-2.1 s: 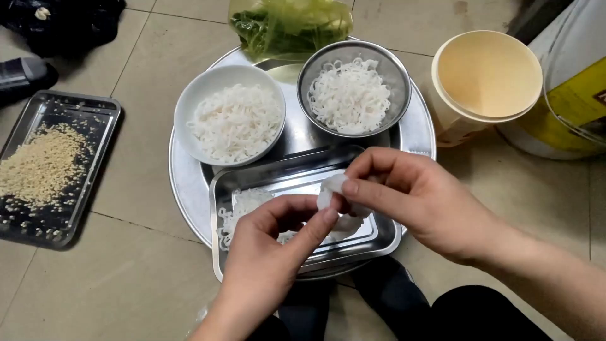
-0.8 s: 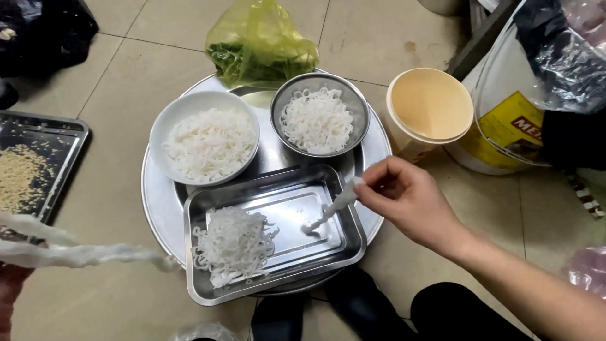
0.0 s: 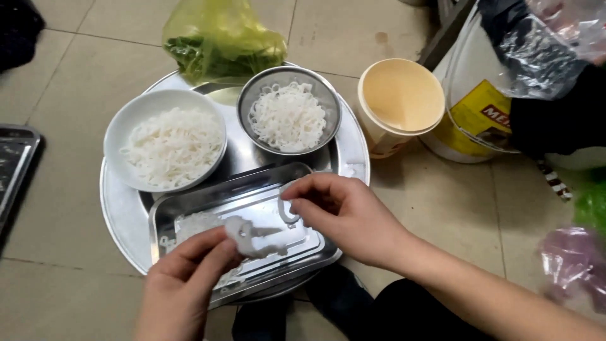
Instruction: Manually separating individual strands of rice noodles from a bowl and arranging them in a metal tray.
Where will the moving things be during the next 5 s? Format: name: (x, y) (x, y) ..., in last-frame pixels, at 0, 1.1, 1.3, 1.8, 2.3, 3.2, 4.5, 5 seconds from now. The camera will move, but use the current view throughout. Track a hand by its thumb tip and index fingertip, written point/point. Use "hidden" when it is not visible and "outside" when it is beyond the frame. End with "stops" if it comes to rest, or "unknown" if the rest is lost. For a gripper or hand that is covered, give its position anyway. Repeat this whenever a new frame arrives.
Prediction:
thick white rice noodle strip: (286, 207) (298, 182) stops
clump of white rice noodle strands: (246, 237) (271, 236) (245, 220) (183, 223) (322, 203) (301, 202) stops
thin white rice noodle strand: hidden hidden hidden hidden outside (245, 243) (259, 251) (232, 199)
left hand: (232, 247)/(235, 231) (251, 250)/(257, 247) (138, 247)/(162, 246) outside outside (242, 257)/(245, 241) (246, 260)/(248, 261) (75, 252)/(92, 245)
right hand: (294, 204)/(282, 203) (290, 231)/(290, 236) (322, 198)/(319, 203) (343, 188)/(347, 192) (346, 186)/(354, 181) (254, 258)/(255, 258) (272, 246)/(273, 249) (364, 151)/(359, 153)

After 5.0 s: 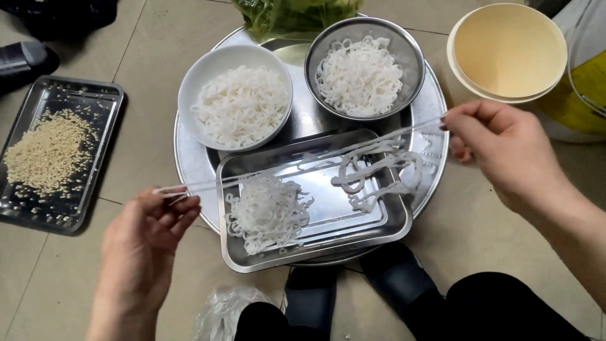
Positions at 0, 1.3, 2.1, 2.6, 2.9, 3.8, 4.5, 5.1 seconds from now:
clump of white rice noodle strands: (383, 178) (383, 178) (383, 178) (383, 178) (382, 176) (305, 205) (322, 207) (231, 214)
thin white rice noodle strand: (298, 163) (216, 208) hidden hidden hidden hidden hidden hidden
left hand: (159, 199)/(172, 194) (184, 226)/(198, 211) (197, 216)/(203, 194) (292, 244)/(301, 224) (311, 250)/(318, 232) (334, 235)/(335, 218) (286, 212)/(291, 218) outside/(19, 208)
right hand: (450, 119)/(442, 121) (250, 196)/(258, 215) (287, 211)/(265, 206) (410, 167)/(408, 163) (418, 191)/(408, 174) (358, 209)/(344, 207) (371, 189)/(367, 200) (418, 194)/(421, 197)

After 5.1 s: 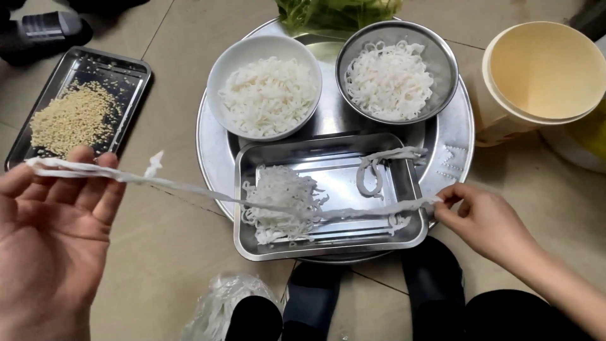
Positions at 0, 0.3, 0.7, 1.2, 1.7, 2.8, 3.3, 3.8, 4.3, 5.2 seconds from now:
clump of white rice noodle strands: (256, 204) (234, 179) (228, 210) (318, 231) (325, 223) (329, 203) (364, 212) stops
thin white rice noodle strand: hidden hidden hidden hidden hidden (328, 204) (292, 186) (289, 179) (250, 197) hidden
left hand: (33, 167)/(50, 172) outside (126, 175)/(137, 178) (310, 225)/(315, 224) (315, 222)/(321, 221) (280, 217)/(286, 225) (110, 200)/(117, 201) (198, 196)/(199, 189) (250, 223)/(228, 192) (254, 217)/(246, 217)
right hand: (436, 208)/(437, 211) (439, 198)/(439, 195) (422, 199)/(399, 184) (327, 237)/(324, 230) (340, 228)/(339, 236) (379, 202)/(379, 208) (475, 155)/(474, 162) (381, 167)/(384, 165) (264, 194)/(271, 172) (362, 191)/(365, 188)

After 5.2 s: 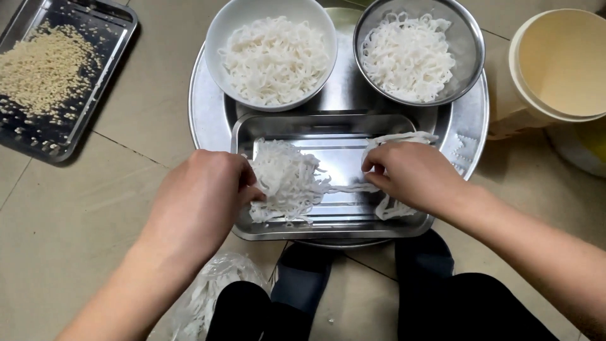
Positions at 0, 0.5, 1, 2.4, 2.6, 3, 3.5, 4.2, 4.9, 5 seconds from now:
clump of white rice noodle strands: (369, 191) (364, 193) (357, 183) (354, 201) (350, 189) (330, 172) (402, 180) (397, 189) (376, 212) (377, 211)
left hand: (254, 197)/(245, 197) (217, 188)/(229, 123) (361, 219)/(368, 216) (344, 213)/(343, 216) (280, 183)/(293, 184) (142, 159)/(147, 159) (121, 138)/(131, 137) (302, 183)/(276, 197) (377, 224)/(374, 219) (374, 223)/(373, 220)
right hand: (368, 178)/(371, 175) (369, 193)/(371, 190) (372, 187)/(369, 193) (370, 209)/(365, 182) (393, 187)/(389, 169) (447, 172)/(447, 165) (456, 174)/(457, 170) (436, 178)/(418, 168) (386, 228)/(382, 204) (383, 227)/(381, 204)

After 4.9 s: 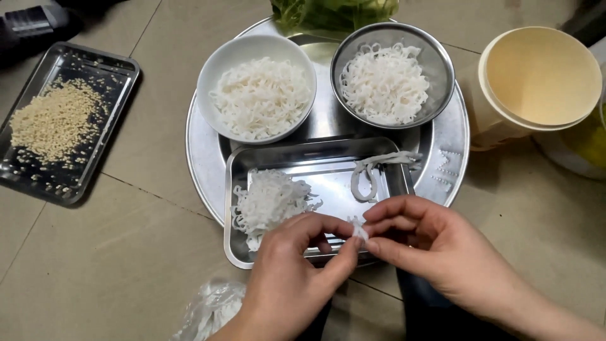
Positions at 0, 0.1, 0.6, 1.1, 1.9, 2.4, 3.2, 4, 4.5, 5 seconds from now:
clump of white rice noodle strands: (359, 231) (360, 230) (338, 198) (385, 193) (392, 205) (393, 210) (392, 218) (387, 224) (372, 217) (372, 217)
thin white rice noodle strand: hidden hidden hidden hidden hidden hidden hidden hidden (271, 207) (287, 207)
left hand: (356, 243)/(354, 239) (355, 242)/(353, 240) (246, 197)/(258, 199) (135, 181)/(142, 181) (262, 227)/(265, 205) (247, 211)/(242, 181) (271, 226)/(269, 216) (267, 215)/(265, 222) (265, 203)/(273, 211) (282, 208)/(297, 212)
right hand: (370, 246)/(366, 223) (368, 245)/(365, 223) (425, 201)/(417, 187) (456, 194)/(451, 186) (428, 222)/(417, 209) (428, 225)/(413, 214) (422, 232)/(407, 223) (411, 241)/(395, 228) (389, 222)/(383, 207) (380, 208)/(376, 202)

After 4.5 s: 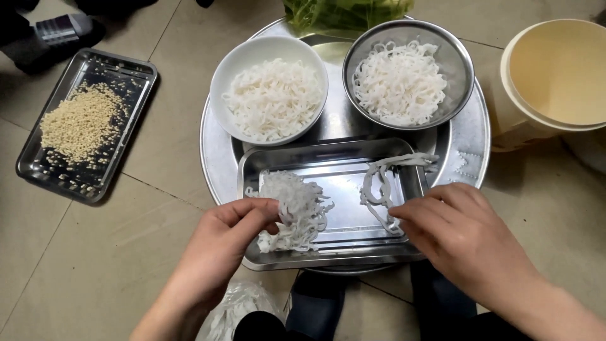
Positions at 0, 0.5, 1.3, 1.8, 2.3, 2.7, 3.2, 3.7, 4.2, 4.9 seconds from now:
thin white rice noodle strand: (282, 208) (297, 209) (326, 228) (335, 231) (312, 204) (310, 208) (274, 213) (290, 204) hidden hidden
left hand: (275, 205)/(284, 213) (292, 210)/(307, 214) (320, 226)/(327, 218) (329, 239)/(333, 228) (207, 200)/(205, 191) (161, 202)/(160, 194) (181, 206)/(186, 206) (268, 214)/(282, 205) (288, 224)/(285, 222) (223, 225)/(218, 223)
right hand: (403, 226)/(397, 210) (393, 212)/(389, 204) (339, 242)/(333, 234) (339, 235)/(340, 242) (420, 215)/(420, 218) (458, 203)/(457, 204) (364, 198)/(355, 184) (313, 207)/(302, 195) (310, 223)/(309, 216) (393, 219)/(392, 216)

